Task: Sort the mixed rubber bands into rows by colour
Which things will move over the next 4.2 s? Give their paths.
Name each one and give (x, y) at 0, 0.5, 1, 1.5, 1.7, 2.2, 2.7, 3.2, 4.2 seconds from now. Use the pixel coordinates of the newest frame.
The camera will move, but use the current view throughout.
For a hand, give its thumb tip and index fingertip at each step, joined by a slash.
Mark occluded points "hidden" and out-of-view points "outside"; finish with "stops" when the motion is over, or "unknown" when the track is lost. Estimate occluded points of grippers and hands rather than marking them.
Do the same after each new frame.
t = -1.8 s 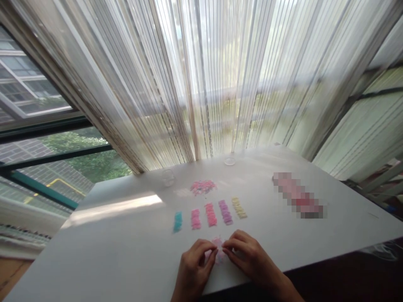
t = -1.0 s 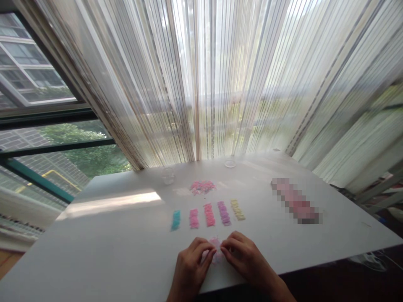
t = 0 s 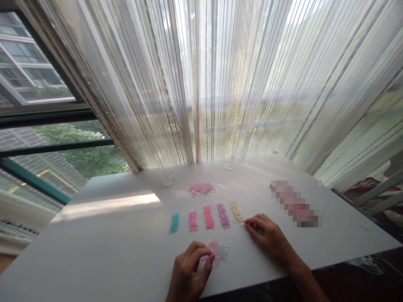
coral pink rubber band: hidden hidden hidden hidden hidden hidden (210, 254) (210, 253) (212, 245)
left hand: (211, 256)/(213, 259) (211, 257)/(213, 261) (210, 256)/(212, 260) (199, 260)/(200, 255) (202, 259)/(201, 259) (200, 258)/(203, 258) (204, 258)/(206, 258) (205, 260)/(207, 260) (208, 254)/(210, 247)
right hand: (247, 224)/(244, 225) (247, 228)/(243, 229) (246, 227)/(242, 228) (247, 227)/(242, 228) (237, 238)/(232, 240) (215, 255)/(210, 249) (217, 255)/(214, 256) (218, 255)/(214, 257) (219, 247)/(216, 250)

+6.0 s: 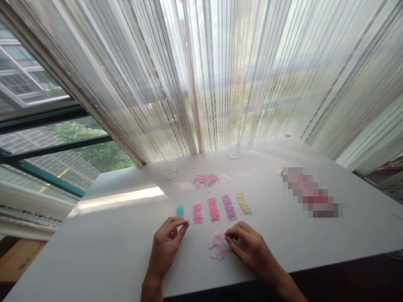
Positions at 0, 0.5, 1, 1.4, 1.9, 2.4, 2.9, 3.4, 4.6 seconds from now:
coral pink rubber band: (190, 223) (207, 223) (215, 220) stops
left hand: (188, 226)/(189, 224) (204, 225)/(206, 224) (212, 221)/(214, 220) (212, 222)/(214, 221) (213, 223)/(213, 221) (213, 222)/(214, 222) (204, 232)/(206, 230) (211, 247)/(213, 247) (215, 239)/(219, 240)
right hand: (229, 237)/(226, 240) (229, 235)/(227, 238) (231, 230)/(229, 234) (231, 231)/(228, 234) (231, 230)/(228, 235) (231, 230)/(228, 235) (231, 230)/(229, 236) (230, 235)/(225, 236) (226, 236)/(220, 235)

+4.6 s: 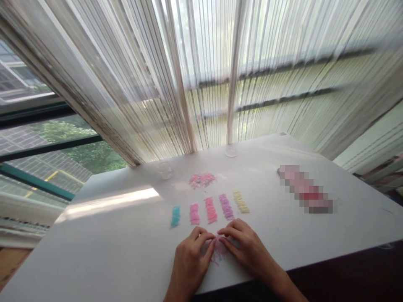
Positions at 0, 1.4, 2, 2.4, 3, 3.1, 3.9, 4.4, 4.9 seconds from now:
purple rubber band: hidden (219, 236) (219, 237) (224, 230) (232, 216) (231, 216) stops
right hand: (223, 237)/(217, 235) (225, 236)/(221, 239) (227, 238)/(223, 240) (229, 231)/(226, 234) (236, 215)/(232, 217) (237, 215)/(232, 216) (236, 224)/(231, 224) (229, 234)/(223, 232) (223, 235)/(220, 236)

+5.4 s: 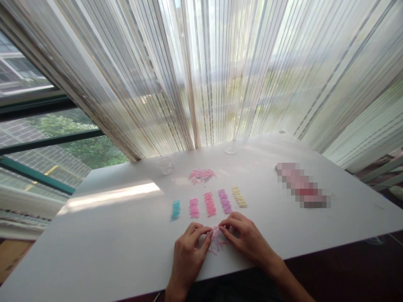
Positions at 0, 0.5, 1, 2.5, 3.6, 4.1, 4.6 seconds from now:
coral pink rubber band: (215, 228) (215, 227) (211, 215) stops
left hand: (210, 234)/(213, 231) (210, 233)/(212, 233) (206, 217)/(208, 216) (206, 242)/(207, 239) (212, 239)/(213, 235) stops

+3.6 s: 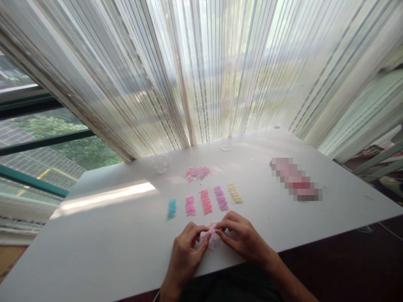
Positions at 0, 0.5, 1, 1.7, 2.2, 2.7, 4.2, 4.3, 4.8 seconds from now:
coral pink rubber band: (212, 231) (212, 230) (212, 228) (210, 218) (208, 212) stops
left hand: (208, 235)/(210, 232) (207, 234)/(209, 232) (206, 233)/(208, 232) (207, 221)/(208, 220) (204, 210)/(205, 210) (201, 210)/(203, 208) (208, 242)/(209, 236) (208, 242)/(210, 235) (207, 237)/(210, 231)
right hand: (217, 232)/(213, 231) (218, 230)/(214, 231) (218, 228)/(215, 230) (221, 222)/(218, 224) (222, 221)/(219, 223) (222, 222)/(220, 225) (220, 232)/(218, 235) (220, 232)/(218, 235) (219, 235)/(213, 231)

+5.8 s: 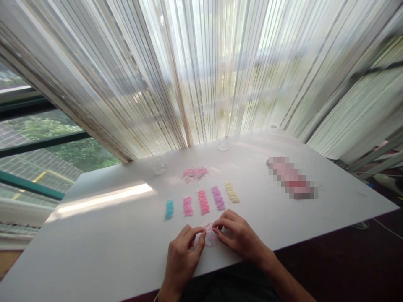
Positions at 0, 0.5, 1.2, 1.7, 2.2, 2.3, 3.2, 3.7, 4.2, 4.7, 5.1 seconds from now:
light pink rubber band: (209, 229) (187, 219) stops
left hand: (203, 233)/(205, 230) (185, 224)/(186, 222) (182, 219)/(183, 218) (182, 219)/(183, 217) (186, 226)/(188, 223) (187, 226)/(189, 221) (198, 238)/(200, 238) (199, 237)/(202, 236) stops

